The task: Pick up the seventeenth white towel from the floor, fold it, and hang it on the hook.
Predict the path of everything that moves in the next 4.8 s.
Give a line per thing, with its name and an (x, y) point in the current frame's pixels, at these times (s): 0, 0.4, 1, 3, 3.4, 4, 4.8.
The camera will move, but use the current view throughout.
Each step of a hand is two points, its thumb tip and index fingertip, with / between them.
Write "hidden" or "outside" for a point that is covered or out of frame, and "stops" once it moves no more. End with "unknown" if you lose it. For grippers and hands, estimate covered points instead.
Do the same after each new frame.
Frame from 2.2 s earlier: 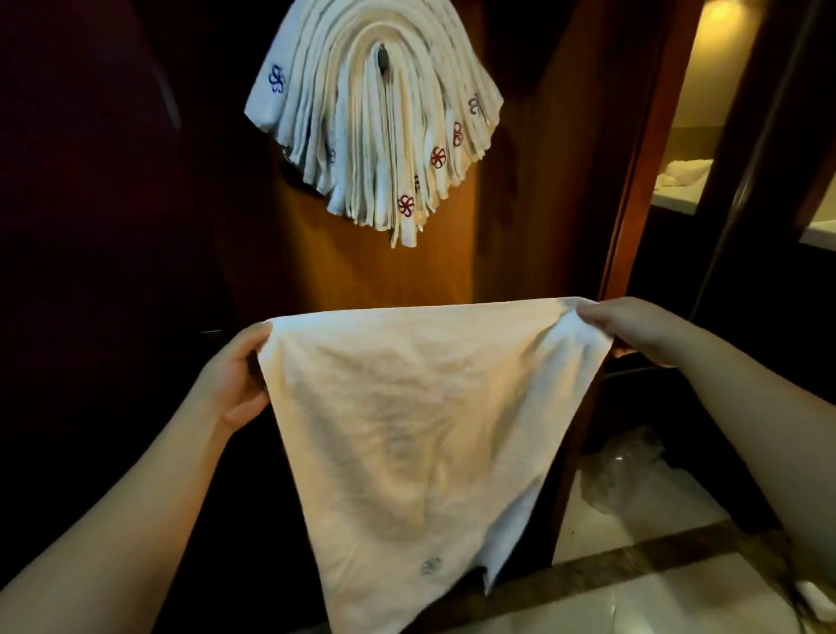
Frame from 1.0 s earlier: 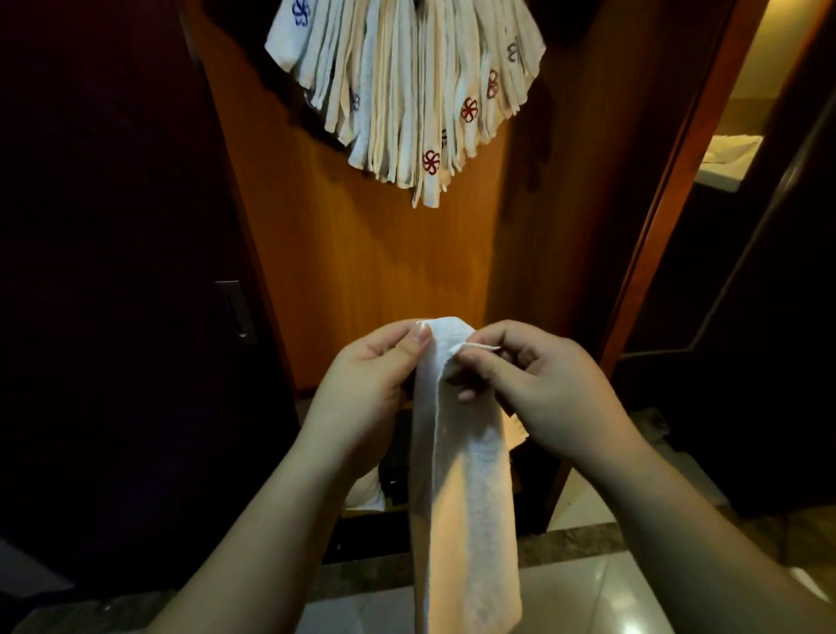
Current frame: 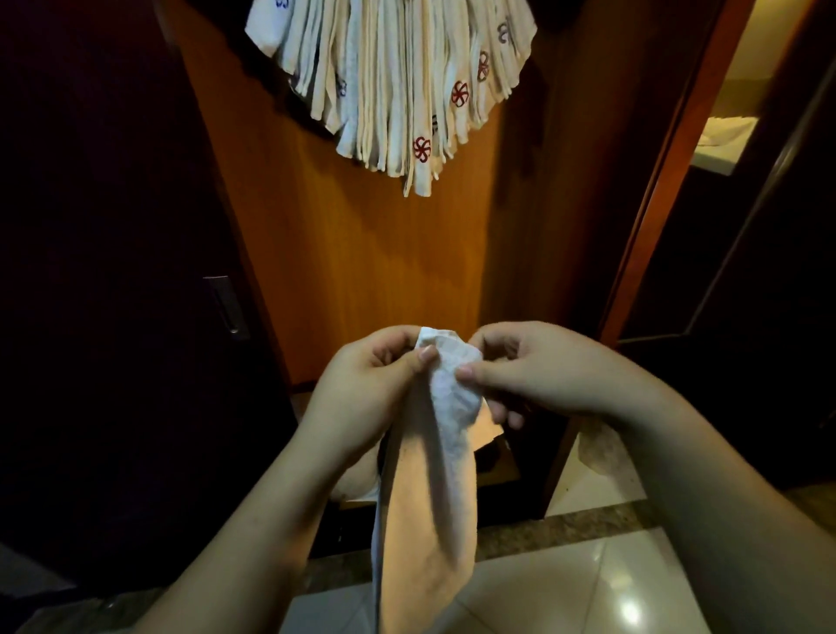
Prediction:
white towel with blue flower logo: (428, 477) (433, 470) (438, 414) hidden (484, 462) (489, 411) (453, 378)
left hand: (429, 349)/(450, 341) (408, 338)/(431, 340) (345, 298)/(365, 297) unknown
right hand: (450, 368)/(450, 373) (453, 388)/(460, 389) (547, 344)/(550, 338) unknown

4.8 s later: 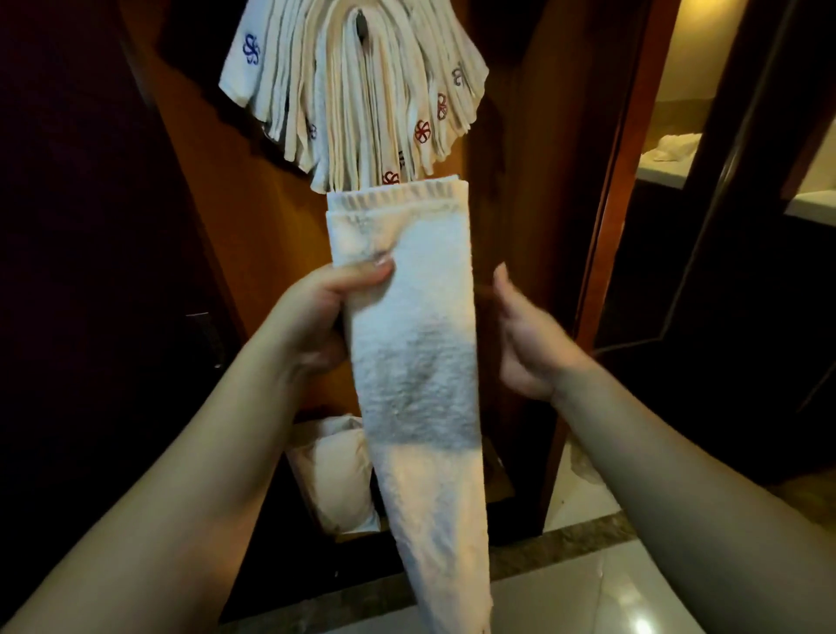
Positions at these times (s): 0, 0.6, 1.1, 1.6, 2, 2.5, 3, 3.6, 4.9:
white towel with blue flower logo: (418, 392) (390, 347) (404, 349) (442, 412) (450, 459) (455, 335) (456, 333) (441, 251) (400, 74)
left hand: (397, 276)/(419, 268) (369, 192)/(383, 176) (371, 185)/(372, 185) (384, 240)/(365, 240) (378, 315)/(377, 334) (397, 329)/(420, 333) (432, 462)/(438, 433) (363, 350)/(379, 351) (316, 61)/(335, 79)
right hand: (492, 272)/(438, 287) (436, 369)/(426, 370) (436, 384)/(436, 380) (477, 454)/(447, 441) (475, 440)/(428, 420) (456, 262)/(445, 257) (475, 187)/(458, 193) (438, 128)/(433, 152) (504, 51)/(487, 73)

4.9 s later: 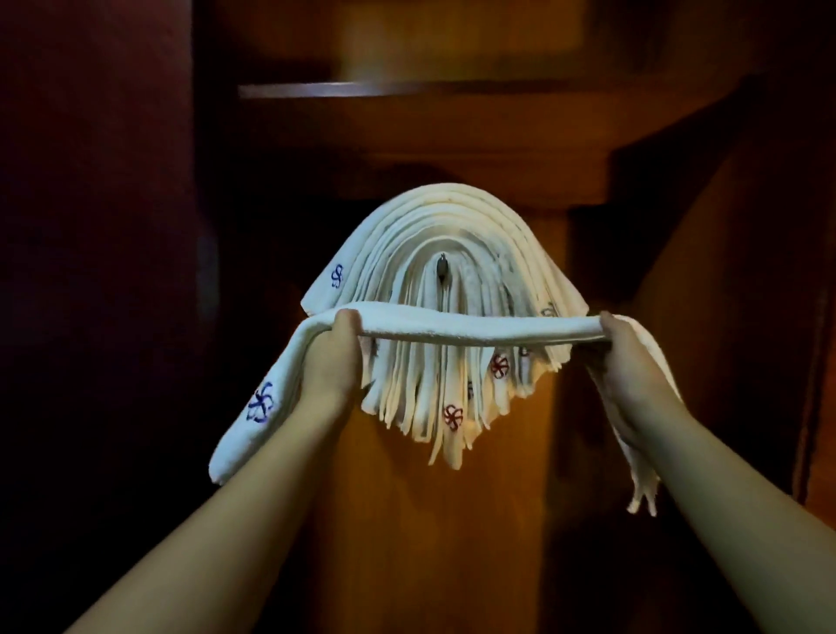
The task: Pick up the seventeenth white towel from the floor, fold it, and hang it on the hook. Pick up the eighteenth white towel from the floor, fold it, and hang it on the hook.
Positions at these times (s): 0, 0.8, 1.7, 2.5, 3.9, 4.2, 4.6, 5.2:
white towel with blue flower logo: (457, 327) (440, 140) (439, 176) (443, 183) hidden hidden hidden hidden
left hand: (355, 311)/(379, 325) (299, 111)/(341, 137) (301, 178)/(342, 213) (324, 283)/(333, 285) outside outside unknown
right hand: (597, 315)/(575, 329) (556, 116)/(549, 136) (560, 187)/(530, 224) (561, 283)/(550, 291) outside unknown

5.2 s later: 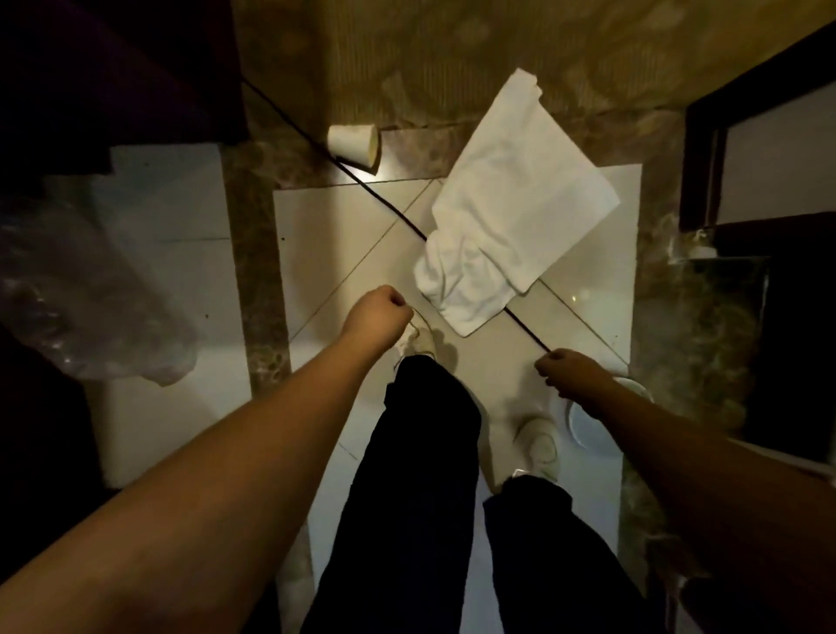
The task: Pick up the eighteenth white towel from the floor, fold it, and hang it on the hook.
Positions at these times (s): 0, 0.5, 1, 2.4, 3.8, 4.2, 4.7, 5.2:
left hand: (408, 309)/(405, 307) (439, 280)/(413, 277) (429, 272)/(430, 269) unknown
right hand: (540, 365)/(543, 375) (467, 306)/(465, 310) (504, 277)/(502, 271) unknown

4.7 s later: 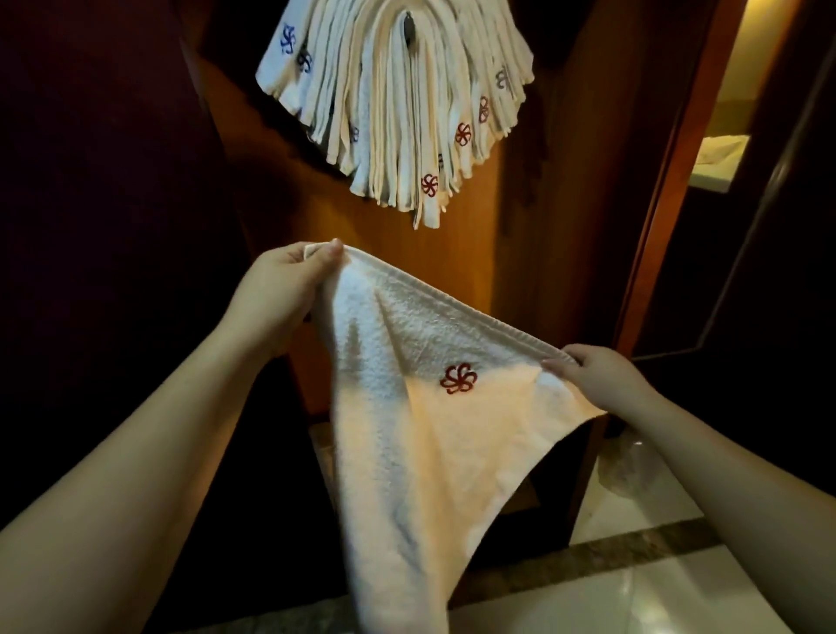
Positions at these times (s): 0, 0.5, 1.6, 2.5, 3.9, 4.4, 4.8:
white towel with red flower logo: (425, 425) (412, 447) (455, 444) (402, 455) (484, 436) (465, 447) (465, 446)
left hand: (346, 240)/(356, 263) (347, 288)/(366, 308) (464, 347)/(465, 320) (361, 331)/(372, 335) (381, 302)/(391, 303) (380, 320)/(388, 314) unknown
right hand: (541, 361)/(552, 373) (490, 337)/(476, 304) (433, 311)/(446, 323) (503, 363)/(505, 352) (571, 280)/(580, 278) (562, 335)/(526, 323) unknown

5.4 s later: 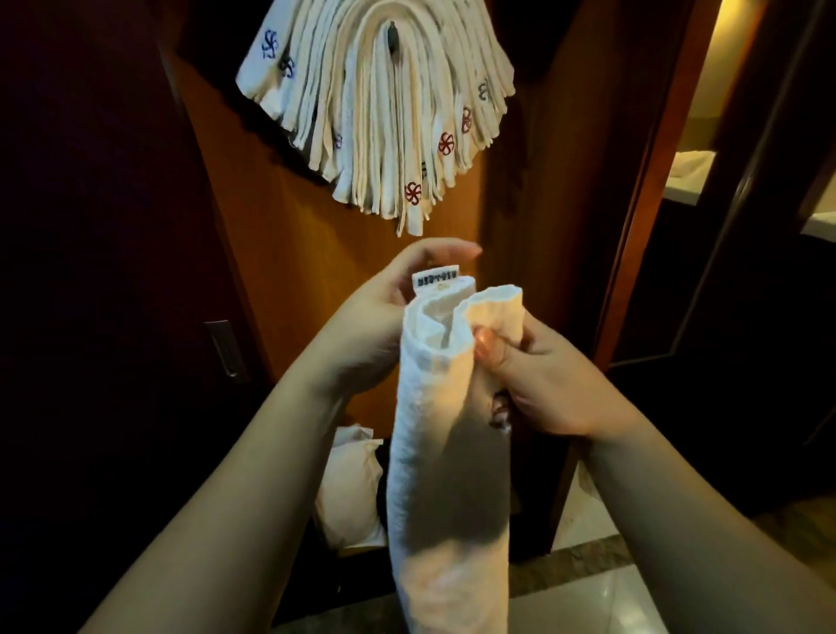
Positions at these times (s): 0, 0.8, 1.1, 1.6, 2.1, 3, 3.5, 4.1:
white towel with red flower logo: (452, 457) (479, 433) (478, 439) (471, 437) (471, 435) (429, 408) (435, 371) (412, 374)
left hand: (468, 316)/(478, 262) (438, 341)/(439, 304) (433, 317)/(397, 322) (466, 307)/(431, 237) (440, 323)/(394, 316) (402, 279)/(397, 220) (417, 242)/(430, 242) (368, 215)/(376, 216)
right hand: (465, 342)/(432, 318) (478, 307)/(444, 278) (478, 315)/(460, 307) (486, 294)/(465, 284) (475, 310)/(462, 305) (447, 273)/(457, 259) (485, 272)/(441, 294) (457, 330)/(442, 342)

